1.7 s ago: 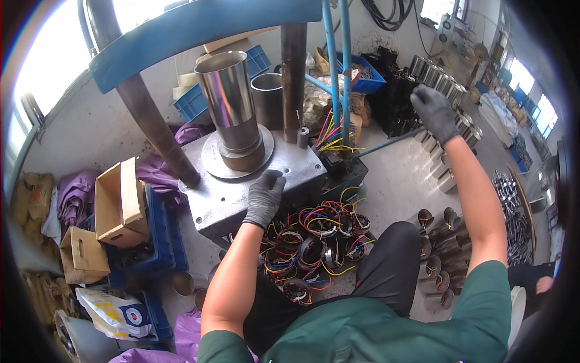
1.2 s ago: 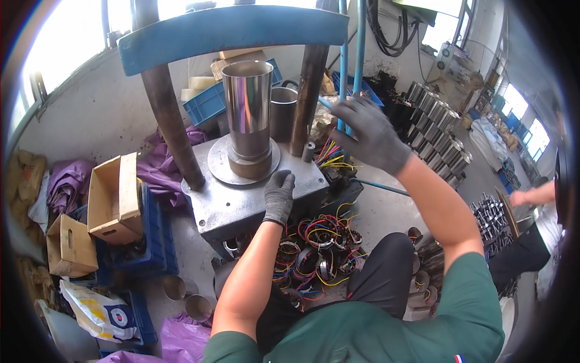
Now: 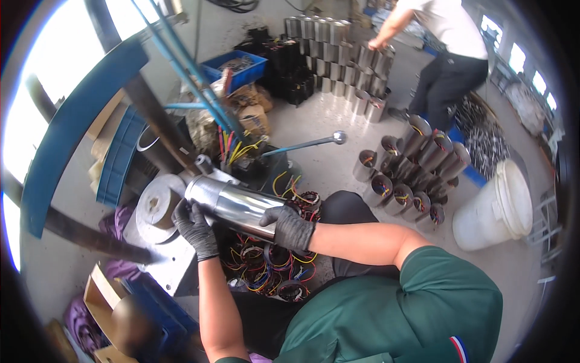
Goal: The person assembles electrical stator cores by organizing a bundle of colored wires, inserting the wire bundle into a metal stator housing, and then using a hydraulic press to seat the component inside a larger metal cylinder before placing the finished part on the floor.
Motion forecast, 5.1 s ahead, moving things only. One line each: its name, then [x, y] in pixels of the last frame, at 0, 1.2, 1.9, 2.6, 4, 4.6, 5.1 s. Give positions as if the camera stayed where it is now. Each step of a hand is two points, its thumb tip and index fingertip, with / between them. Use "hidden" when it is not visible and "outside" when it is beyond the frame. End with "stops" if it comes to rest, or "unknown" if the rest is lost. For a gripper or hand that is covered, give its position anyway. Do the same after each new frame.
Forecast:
shiny steel cylinder housing: [253, 213] [307, 193] [395, 245] [389, 233] hidden hidden hidden
dark steel press sleeve: [205, 194] [216, 201] [191, 209] [184, 210] [228, 193] [216, 186] [155, 173]
left hand: [193, 203]/[186, 199] [183, 173]/[179, 178] [164, 176]/[160, 189] [164, 174]/[157, 189] [184, 179]/[178, 176] [201, 197]/[214, 200] [161, 194]/[173, 176]
right hand: [263, 233]/[253, 225] [312, 188]/[304, 185] [392, 239]/[394, 241] [389, 243]/[386, 237] [270, 198]/[264, 188] [219, 195]/[216, 183] [157, 202]/[156, 191]

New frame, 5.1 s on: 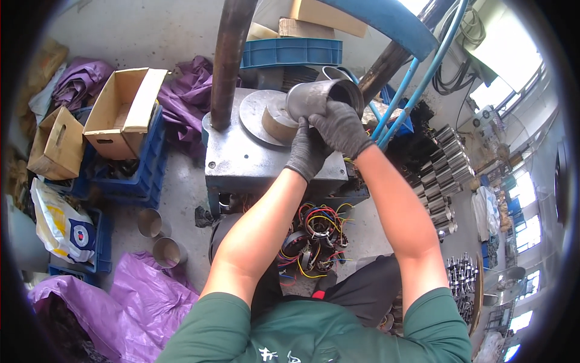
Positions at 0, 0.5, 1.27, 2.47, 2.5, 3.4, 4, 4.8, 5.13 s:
dark steel press sleeve: [324, 100] [295, 95] [301, 88] stops
stator core with colored wires: hidden hidden [314, 225] [344, 191] [349, 190] [351, 184] [344, 186] [341, 191] [340, 193]
left hand: [305, 115]/[325, 118] [309, 142]/[306, 146] [305, 225]/[299, 220] [328, 167]/[326, 163] [331, 172]/[328, 166] [330, 191]/[329, 166] [328, 164]/[331, 174] [340, 188]/[329, 174] [335, 198]/[332, 177]
right hand: [312, 117]/[317, 111] [295, 81]/[289, 72] [346, 209]/[347, 197] [353, 201]/[357, 184] [355, 200]/[359, 183] [376, 187]/[365, 174] [363, 196]/[357, 179] [339, 205]/[354, 182] [340, 207]/[354, 182]

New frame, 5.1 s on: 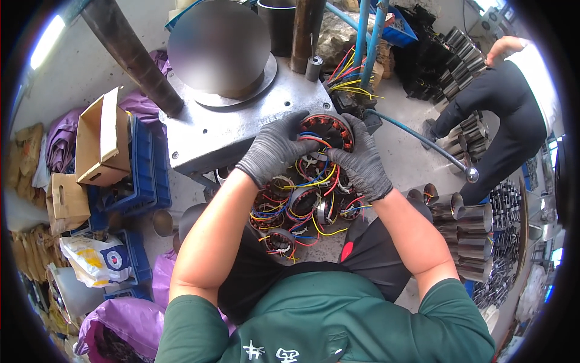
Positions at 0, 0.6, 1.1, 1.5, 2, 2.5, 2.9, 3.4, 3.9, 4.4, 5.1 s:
stator core with colored wires: [324, 135] [323, 138] [321, 141] [312, 143] [322, 132] [248, 28] outside outside outside outside outside
left hand: [317, 144]/[310, 118] [313, 145]/[306, 112] [310, 139]/[301, 124] [301, 134]/[292, 116] [306, 179]/[314, 131] [240, 72]/[226, 45] [196, 5]/outside [203, 11]/outside [214, 12]/[204, 4] [202, 11]/[197, 5] [212, 18]/[195, 10]
right hand: [329, 154]/[339, 117] [329, 156]/[336, 120] [319, 162]/[331, 120] [312, 174]/[329, 116] [330, 145]/[332, 112] [327, 141]/[327, 116] [300, 175]/[298, 145] [297, 188]/[290, 158] [298, 194]/[291, 167] [297, 200]/[288, 175] [303, 207]/[294, 182]

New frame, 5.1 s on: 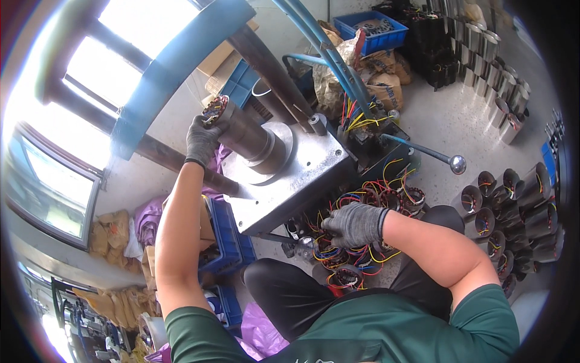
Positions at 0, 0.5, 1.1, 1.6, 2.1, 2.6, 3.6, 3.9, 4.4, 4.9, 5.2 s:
shiny steel cylinder housing: hidden hidden [275, 290] [271, 286] [196, 238] [178, 142] [201, 99] [200, 99] [203, 103] stops
blue press lever with ball knob: [421, 149] [421, 149] [421, 149] [422, 144] [393, 109] [392, 104] hidden hidden [391, 138] [416, 162] [410, 167]
left hand: [226, 123]/[214, 121] [208, 172]/[195, 160] [292, 299]/[278, 298] [279, 290]/[276, 296] [193, 263]/[198, 255] [164, 167]/[170, 163] [176, 90]/[176, 96] [180, 92]/[177, 95] [265, 166]/[247, 161] [279, 163]/[255, 153] [278, 162]/[259, 153]
right hand: [335, 243]/[328, 224] [355, 238]/[345, 220] [385, 232]/[367, 219] [463, 160]/[472, 135] [397, 67]/[425, 42] [392, 73]/[421, 48] [398, 63]/[402, 63] [398, 67]/[398, 67] [406, 126]/[398, 106] [438, 210]/[446, 203] [435, 215]/[444, 211]

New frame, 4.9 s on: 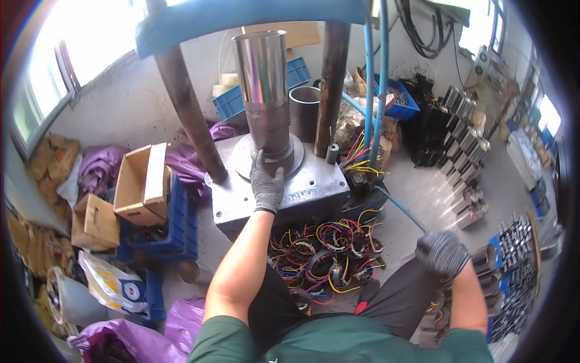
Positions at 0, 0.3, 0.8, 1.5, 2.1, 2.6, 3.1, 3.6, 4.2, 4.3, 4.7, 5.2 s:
blue press lever with ball knob: [405, 212] [398, 215] [399, 214] [400, 214] [406, 171] [399, 214] [401, 214] stops
right hand: [417, 251]/[423, 248] [412, 256]/[419, 254] [414, 254]/[421, 252] [415, 252]/[422, 251] [438, 130]/[435, 123] [417, 257]/[417, 252] [414, 253]/[420, 251] [414, 251]/[421, 249] [416, 250]/[422, 246] [417, 250]/[422, 246] [425, 250]/[418, 245] [425, 247]/[421, 243]

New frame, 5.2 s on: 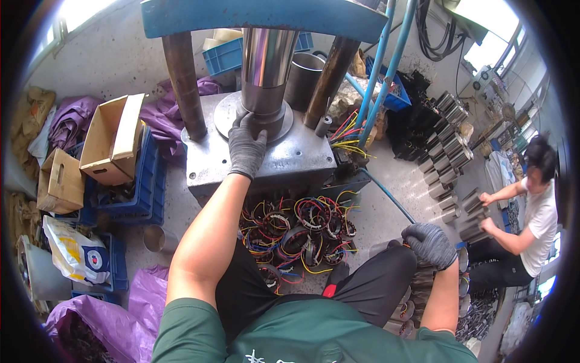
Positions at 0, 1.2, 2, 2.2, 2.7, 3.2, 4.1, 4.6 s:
blue press lever with ball knob: [391, 198] [391, 195] [406, 178] hidden hidden hidden [408, 185] hidden
right hand: [411, 240]/[407, 234] [416, 230]/[412, 222] [430, 173]/[431, 165] [437, 125]/[443, 111] [410, 92]/[416, 107] [414, 98]/[418, 107] [426, 195]/[433, 186] [274, 38]/[275, 15]

